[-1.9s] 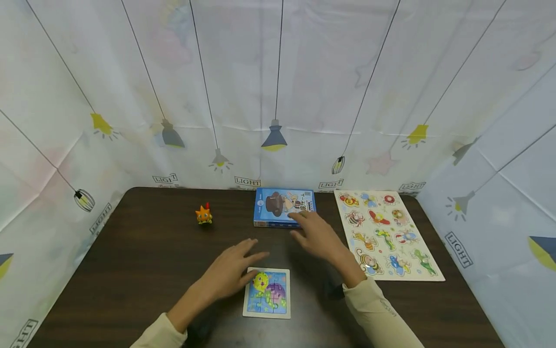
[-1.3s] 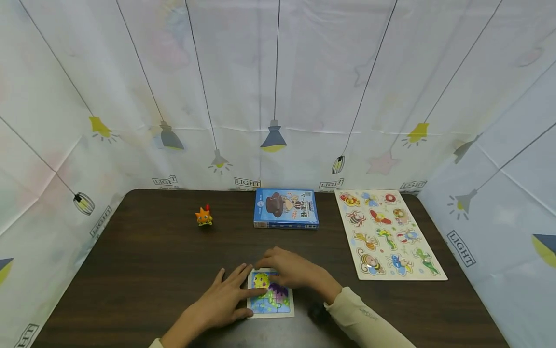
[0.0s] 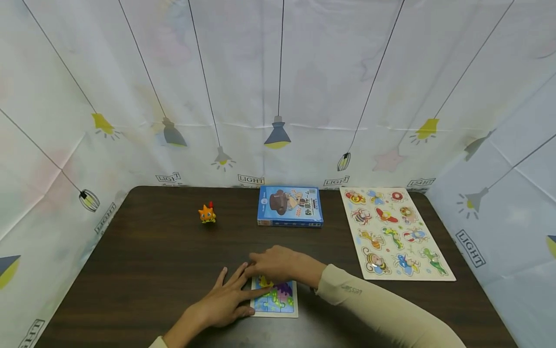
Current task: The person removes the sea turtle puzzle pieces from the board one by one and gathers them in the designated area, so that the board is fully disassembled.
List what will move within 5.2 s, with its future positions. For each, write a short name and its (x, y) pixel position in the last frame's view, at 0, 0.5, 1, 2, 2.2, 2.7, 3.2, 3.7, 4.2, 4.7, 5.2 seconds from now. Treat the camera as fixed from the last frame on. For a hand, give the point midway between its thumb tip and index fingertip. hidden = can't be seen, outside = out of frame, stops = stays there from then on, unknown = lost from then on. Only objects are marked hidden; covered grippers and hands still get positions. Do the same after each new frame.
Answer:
blue and yellow turtle head corner puzzle piece: (262, 280) (263, 276) (306, 265) (305, 268) hidden hidden hidden hidden (305, 267) stops
blue and yellow edge puzzle piece: (273, 277) (273, 277) (273, 277) (273, 277) (273, 277) (273, 277) (271, 276) (272, 276) (312, 260) (319, 266) (319, 267)
right hand: (264, 276) (271, 272) (313, 257) (308, 260) (292, 263) (280, 273) (278, 272) (277, 273) (317, 255) (328, 261) (327, 262)

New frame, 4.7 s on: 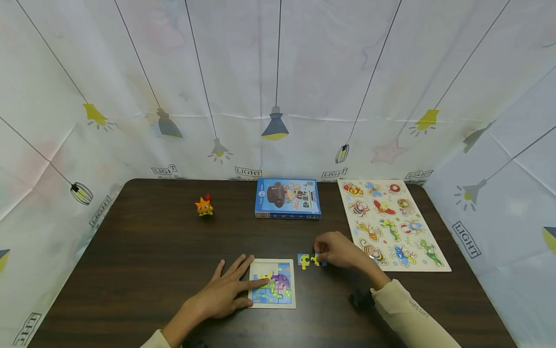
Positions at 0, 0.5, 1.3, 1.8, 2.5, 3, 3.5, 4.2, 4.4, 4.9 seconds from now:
blue corner puzzle piece with purple tab: (284, 269) (284, 269) (283, 268) (284, 266) (290, 265) (335, 260) stops
right hand: (326, 253) (325, 255) (288, 265) (288, 265) (298, 262) (340, 251) (341, 254) (337, 251) (320, 252) (275, 278)

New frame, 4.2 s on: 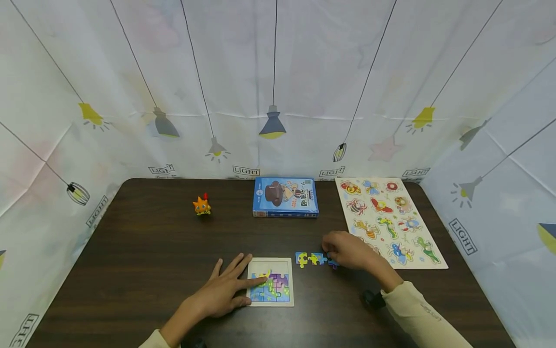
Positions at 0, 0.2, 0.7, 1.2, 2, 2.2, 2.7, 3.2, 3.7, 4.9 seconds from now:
blue edge puzzle piece with yellow-green patch: (257, 276) (257, 276) (257, 276) (258, 279) (258, 280) (258, 280) (258, 280) (259, 279) (300, 272) (300, 276)
right hand: (335, 250) (317, 250) (273, 277) (275, 275) (270, 275) (270, 274) (268, 273) (270, 267) (310, 264) (304, 259)

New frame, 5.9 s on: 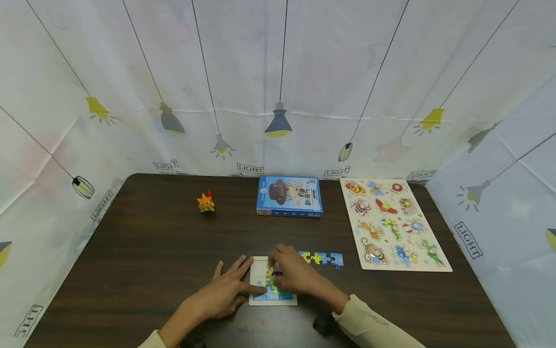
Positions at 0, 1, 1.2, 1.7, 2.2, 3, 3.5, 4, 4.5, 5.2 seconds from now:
green and purple center puzzle piece: (274, 278) (320, 273) stops
purple turtle shell edge puzzle piece: (284, 279) (284, 279) (284, 279) (284, 279) (284, 279) (282, 279) (282, 278) (283, 279) (300, 269) (336, 271)
right hand: (282, 272) (328, 263) (328, 265) (329, 265) (332, 251) (290, 277) (291, 276) (293, 272) (310, 262) (345, 267)

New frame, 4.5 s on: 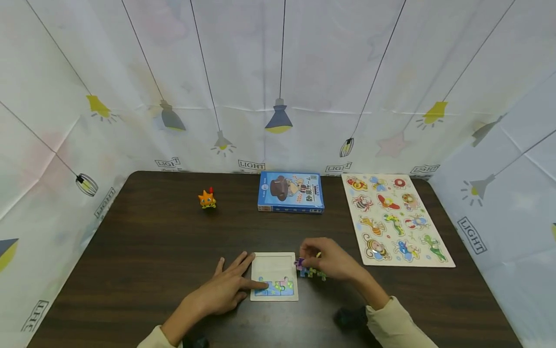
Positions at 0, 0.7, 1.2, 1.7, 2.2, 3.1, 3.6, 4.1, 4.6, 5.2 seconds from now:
purple turtle shell edge puzzle piece: (301, 265) (337, 267) stops
blue corner puzzle piece: (261, 291) (261, 291) (261, 291) (261, 291) (261, 291) (261, 291) (261, 286) (299, 280) (306, 287) (306, 289)
right hand: (311, 258) (346, 263) (345, 263) (345, 264) (326, 258) (272, 282) (270, 282) (308, 273) stops

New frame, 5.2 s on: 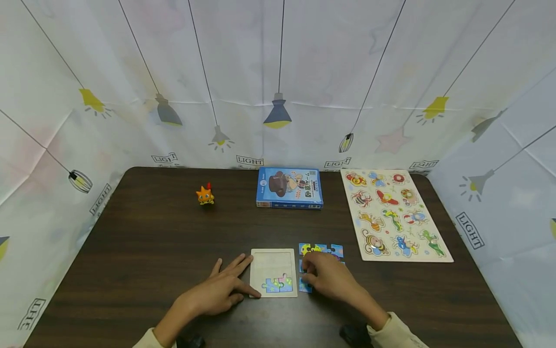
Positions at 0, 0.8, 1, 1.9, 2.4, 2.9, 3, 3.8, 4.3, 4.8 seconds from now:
blue edge puzzle piece with green turtle foot: (272, 285) (270, 288) (270, 288) (274, 284) (325, 283) stops
right hand: (311, 271) (279, 282) (279, 282) (284, 278) (330, 273) (327, 276) (327, 276) (308, 257) (294, 278) (291, 275)

